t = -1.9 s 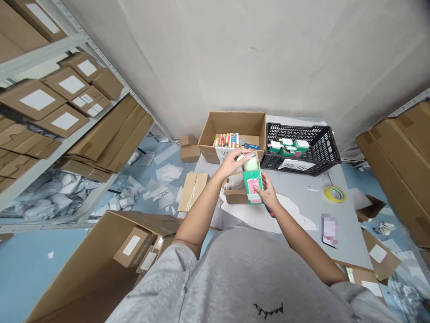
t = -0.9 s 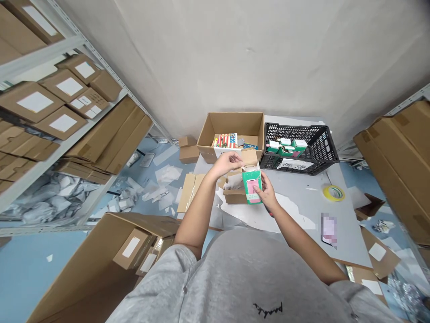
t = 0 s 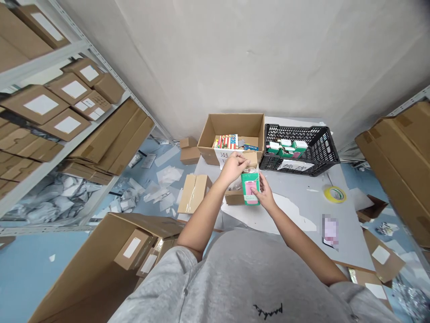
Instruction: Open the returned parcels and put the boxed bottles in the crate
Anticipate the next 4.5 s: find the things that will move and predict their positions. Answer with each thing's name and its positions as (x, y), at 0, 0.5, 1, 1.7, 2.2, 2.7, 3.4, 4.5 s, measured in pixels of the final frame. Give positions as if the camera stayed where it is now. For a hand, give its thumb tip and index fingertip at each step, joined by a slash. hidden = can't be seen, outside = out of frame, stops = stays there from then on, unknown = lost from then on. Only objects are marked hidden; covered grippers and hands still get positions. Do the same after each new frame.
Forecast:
green and pink product box: (251, 187) (256, 186) (256, 185) (256, 184) (256, 184) (258, 184) (257, 184) (282, 176)
left hand: (250, 160)/(250, 164) (256, 166)/(259, 168) (255, 161)/(255, 161) (258, 162)/(257, 157) (257, 163)/(261, 162) (261, 169)/(262, 164) (262, 167)/(263, 161) (283, 178)/(287, 158)
right hand: (252, 188)/(258, 171) (257, 186)/(262, 171) (257, 185)/(261, 170) (257, 183)/(259, 169) (258, 183)/(260, 168) (260, 182)/(262, 167) (266, 175)/(271, 160) (289, 176)/(290, 169)

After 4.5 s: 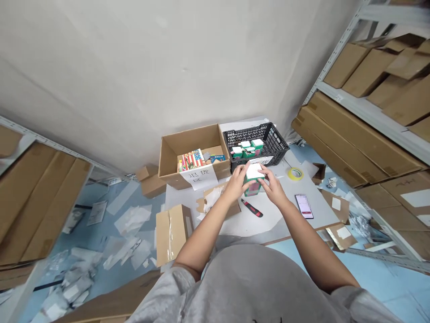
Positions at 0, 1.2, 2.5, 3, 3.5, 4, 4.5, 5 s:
green and pink product box: (253, 178) (271, 150) (261, 145) stops
open small cardboard box with packing paper: (216, 203) (216, 203) (217, 204) (223, 195) (324, 162) (328, 184) hidden hidden
taped small cardboard parcel: (173, 233) (173, 233) (173, 233) (173, 233) (173, 233) (173, 233) (172, 232) (191, 216)
left hand: (255, 181)/(252, 162) (271, 149)/(272, 144) (203, 211)/(194, 210) (206, 203)/(211, 203) (290, 170)/(282, 160) (227, 209)/(217, 200) (190, 245)/(157, 253) (189, 245)/(169, 221)
right hand: (260, 179)/(257, 171) (273, 150)/(271, 145) (229, 201)/(237, 187) (236, 199)/(239, 190) (324, 183)/(344, 181) (255, 191)/(252, 186) (191, 221)/(186, 213) (203, 204)/(205, 198)

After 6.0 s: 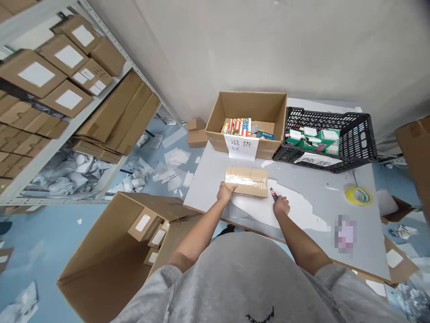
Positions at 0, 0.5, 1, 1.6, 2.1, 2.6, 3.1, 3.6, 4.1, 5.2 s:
red and black utility knife: (275, 196) (257, 189) (236, 182) (232, 182) (239, 180) (263, 186) (271, 186) (261, 184) (270, 185) (271, 190)

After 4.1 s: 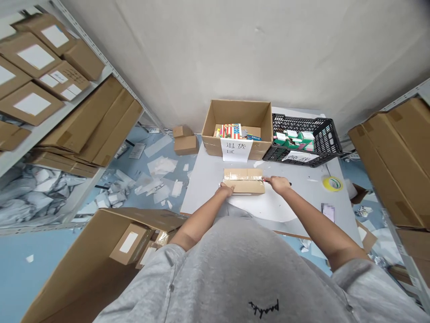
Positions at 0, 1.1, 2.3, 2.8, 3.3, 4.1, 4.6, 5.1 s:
red and black utility knife: (267, 180) (268, 186) (266, 193) (258, 191) (262, 187) (269, 181) (267, 178) (270, 188)
left hand: (234, 186)/(224, 187) (249, 179)/(246, 168) (256, 180)/(257, 171) (257, 180)/(257, 171) (257, 180)/(256, 171) (256, 180)/(259, 171) (260, 196)/(256, 181) (261, 194)/(256, 182)
right hand: (267, 181)/(262, 179) (257, 184)/(265, 181) (268, 187)/(266, 187) (260, 183)/(259, 185) unknown

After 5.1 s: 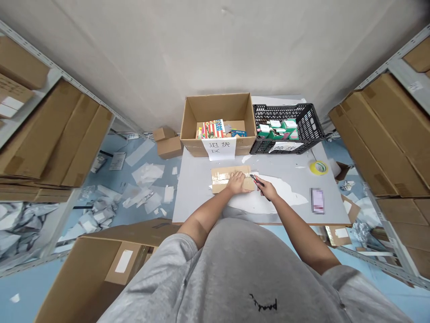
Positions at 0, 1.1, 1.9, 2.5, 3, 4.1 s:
left hand: (251, 192)/(245, 180) (252, 182)/(247, 179) stops

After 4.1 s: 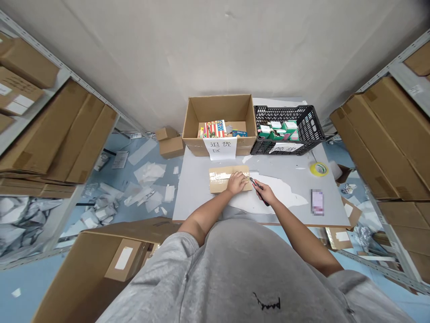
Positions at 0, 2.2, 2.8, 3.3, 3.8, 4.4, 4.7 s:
red and black utility knife: (259, 188) (255, 176) (254, 178) (259, 181) (251, 187) stops
left hand: (249, 182)/(246, 181) (225, 177)/(211, 165) (237, 179)/(233, 166) (239, 179)/(234, 167) (245, 180)/(244, 167) stops
right hand: (255, 186)/(253, 180) (246, 178)/(252, 172) (245, 181)/(253, 175) (257, 178)/(257, 178) (250, 181)/(249, 183) (248, 179)/(248, 183) (248, 177)/(247, 181)

